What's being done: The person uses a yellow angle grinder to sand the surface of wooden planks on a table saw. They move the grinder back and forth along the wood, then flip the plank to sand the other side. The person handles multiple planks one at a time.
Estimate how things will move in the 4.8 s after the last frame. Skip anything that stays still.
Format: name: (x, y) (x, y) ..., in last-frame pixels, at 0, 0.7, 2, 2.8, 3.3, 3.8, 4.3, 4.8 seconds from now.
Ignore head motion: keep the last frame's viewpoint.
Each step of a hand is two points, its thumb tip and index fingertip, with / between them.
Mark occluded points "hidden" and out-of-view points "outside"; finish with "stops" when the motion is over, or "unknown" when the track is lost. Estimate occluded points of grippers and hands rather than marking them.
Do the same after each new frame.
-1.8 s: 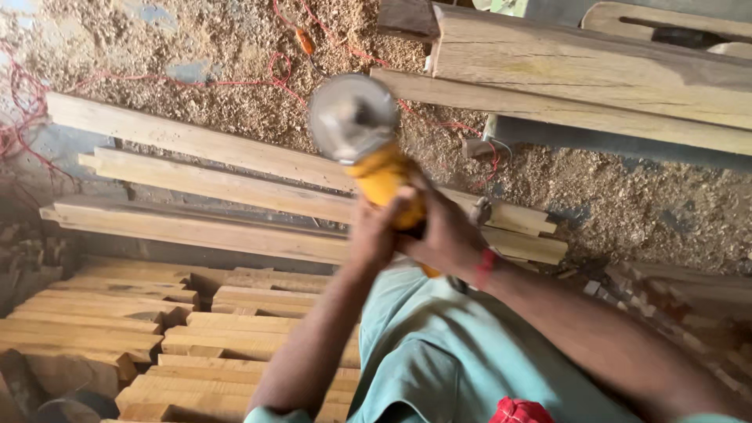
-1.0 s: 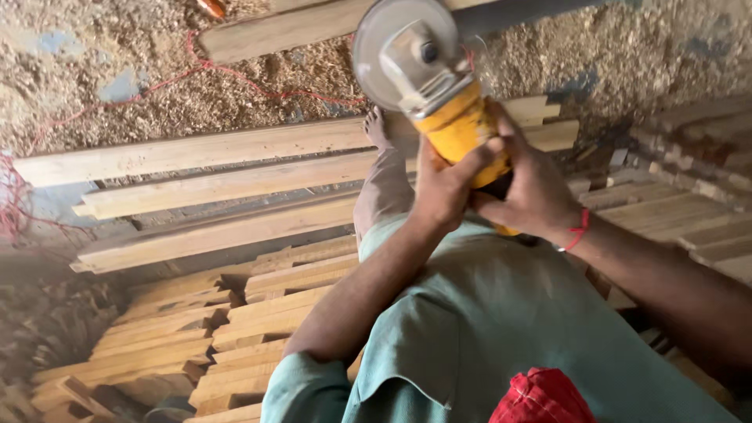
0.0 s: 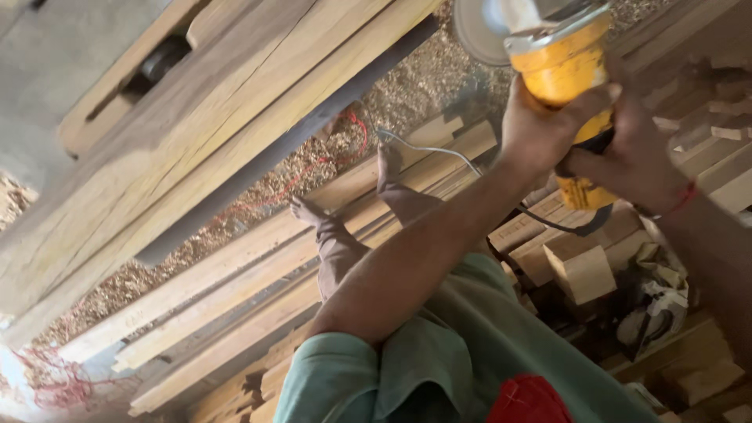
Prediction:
yellow angle grinder: (564, 71) (570, 49) (65, 336) (338, 158) (557, 34) outside (462, 97) (224, 237)
left hand: (611, 96)/(580, 74) (619, 71)/(588, 50) (86, 335)/(89, 310) (378, 164)/(353, 141) (613, 45)/(562, 29) outside (508, 105)/(475, 81) (248, 243)/(230, 218)
right hand: (562, 161)/(586, 62) (567, 140)/(581, 57) (141, 360)/(59, 304) (391, 221)/(353, 121) (587, 121)/(595, 17) (652, 63)/outside (490, 163)/(479, 81) (278, 277)/(229, 201)

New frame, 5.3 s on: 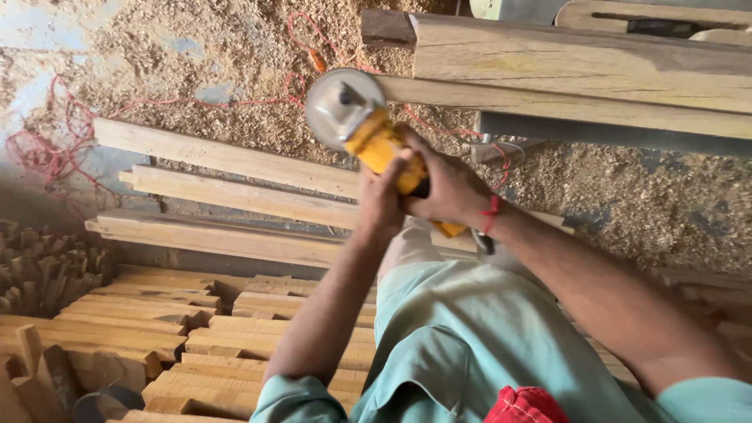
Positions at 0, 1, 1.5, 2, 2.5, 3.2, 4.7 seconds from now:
yellow angle grinder: (376, 143) (477, 193) (445, 190) (468, 173) (642, 200) outside (704, 234)
left hand: (404, 159)/(399, 142) (506, 210)/(490, 183) (472, 210)/(469, 194) (496, 190)/(485, 167) (672, 225)/(642, 192) outside (741, 255)/(714, 223)
right hand: (407, 212)/(403, 129) (490, 241)/(509, 179) (459, 240)/(463, 200) (483, 228)/(505, 156) (644, 253)/(684, 192) outside (702, 278)/(743, 226)

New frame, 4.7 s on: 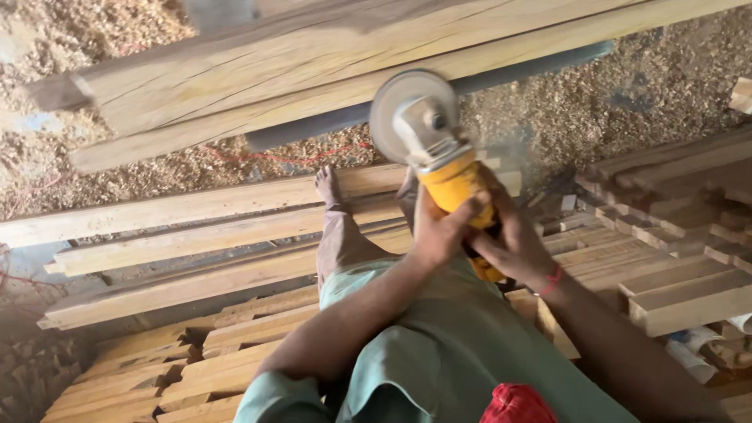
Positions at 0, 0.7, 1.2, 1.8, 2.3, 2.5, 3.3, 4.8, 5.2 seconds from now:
yellow angle grinder: (452, 183) (80, 234) (182, 209) (531, 157) (740, 116) outside (626, 258) (583, 381) (569, 392)
long stepped wooden plank with tenon ends: (376, 49) (376, 49) (376, 49) (376, 49) (376, 49) (376, 49) (384, 29) outside outside
left hand: (482, 197)/(462, 167) (98, 240)/(108, 218) (211, 221)/(208, 198) (564, 181)/(538, 152) outside/(737, 127) outside (130, 158)/(89, 146) (82, 78)/(419, 113) unknown
right hand: (470, 227)/(481, 163) (140, 272)/(110, 202) (223, 259)/(211, 183) (536, 213)/(565, 149) (725, 176)/outside outside (588, 292)/(567, 253) (519, 382)/(520, 357) (511, 396)/(511, 365)

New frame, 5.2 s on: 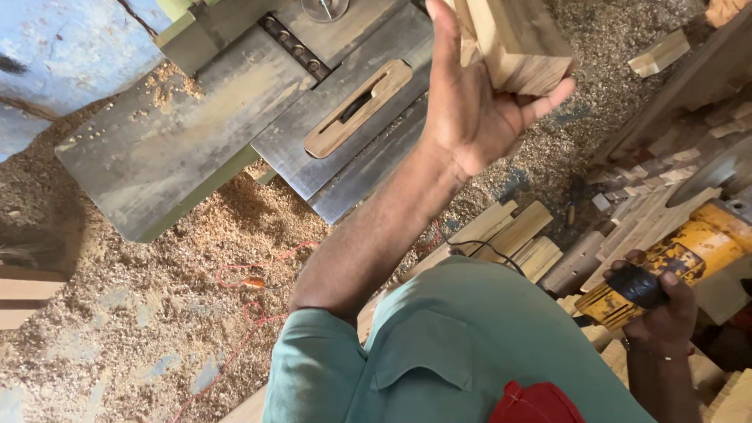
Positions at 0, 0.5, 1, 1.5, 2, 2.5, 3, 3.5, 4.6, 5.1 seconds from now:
yellow angle grinder: (699, 244) (700, 242) (703, 247) (705, 246) (697, 242) (681, 239) (668, 218) (599, 159) (360, 323) (353, 342)
long stepped wooden plank with tenon ends: (517, 29) (530, 32) (541, 35) (545, 39) (544, 42) (463, 88) (387, 174) (403, 147) stops
left hand: (433, 19)/(525, 30) (464, 16)/(533, 20) (475, 8)/(541, 13) (478, 12)/(540, 15) (473, 16)/(532, 23) (501, 157)/(498, 167) (368, 306)/(345, 284) (330, 308)/(322, 322) (378, 318)/(364, 309) (370, 334)/(362, 323)
right hand: (666, 280)/(646, 265) (668, 280)/(653, 264) (673, 285)/(646, 269) (672, 283)/(648, 269) (666, 280)/(642, 266) (659, 274)/(628, 262) (669, 254)/(641, 245) (599, 195)/(584, 184) (389, 352)/(353, 299) (388, 368)/(354, 325)

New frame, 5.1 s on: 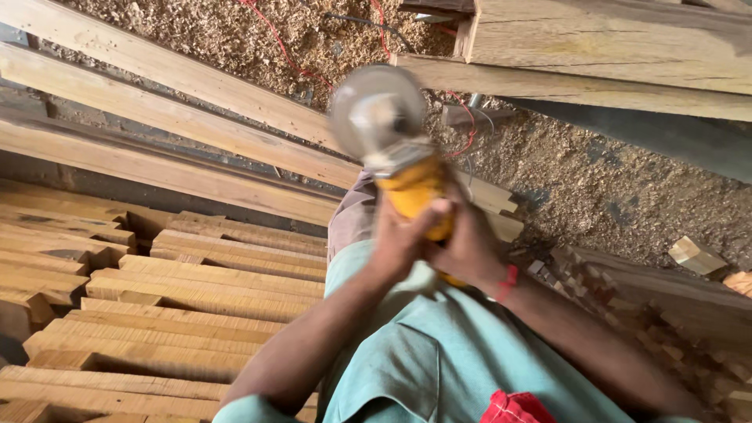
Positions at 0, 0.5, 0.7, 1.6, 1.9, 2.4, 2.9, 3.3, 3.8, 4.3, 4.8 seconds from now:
yellow angle grinder: (411, 186) (428, 171) (462, 166) (633, 210) (463, 185) (445, 177) (662, 199) outside outside outside outside
left hand: (445, 206)/(435, 179) (463, 195)/(449, 164) (497, 191)/(480, 159) (662, 238)/(624, 192) (497, 207)/(479, 179) (476, 200)/(461, 175) (696, 228)/(670, 188) outside outside outside outside
right hand: (414, 241)/(429, 172) (433, 230)/(463, 144) (462, 227)/(499, 142) (603, 256)/(672, 192) (465, 248)/(494, 162) (456, 239)/(485, 149) (635, 254)/(698, 178) outside outside outside (727, 259)/outside

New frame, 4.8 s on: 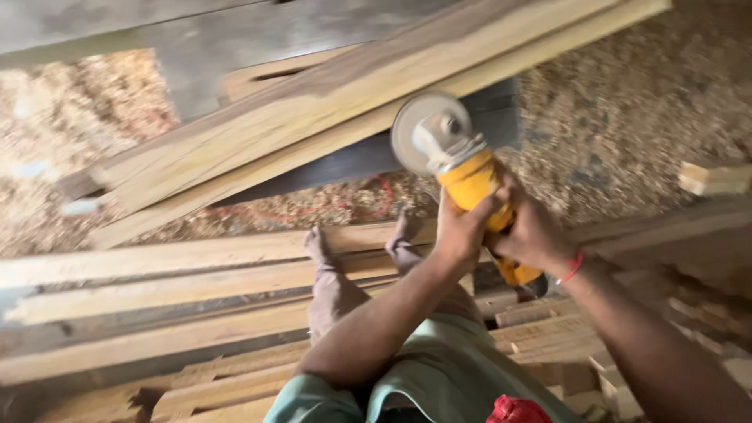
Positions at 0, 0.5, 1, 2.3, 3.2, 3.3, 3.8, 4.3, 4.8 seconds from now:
yellow angle grinder: (470, 180) (152, 320) (151, 348) (585, 355) (513, 389) (507, 395) (527, 393) (594, 396) (551, 379)
long stepped wooden plank with tenon ends: (376, 94) (376, 94) (376, 94) (340, 95) (316, 126) (314, 125) (330, 142) (324, 155) (321, 158)
left hand: (500, 195)/(484, 171) (172, 326)/(175, 299) (175, 392)/(184, 333) (225, 254)/(164, 221) (221, 255)/(156, 202) (225, 264)/(161, 202) (225, 294)/(196, 213) (228, 305)/(225, 228) (196, 276)/(208, 211)
right hand: (482, 234)/(490, 160) (187, 365)/(145, 294) (159, 409)/(136, 326) (514, 388)/(539, 334) (448, 417)/(498, 368) (440, 419)/(487, 376) (452, 420)/(503, 374) outside/(564, 381) (503, 406)/(551, 354)

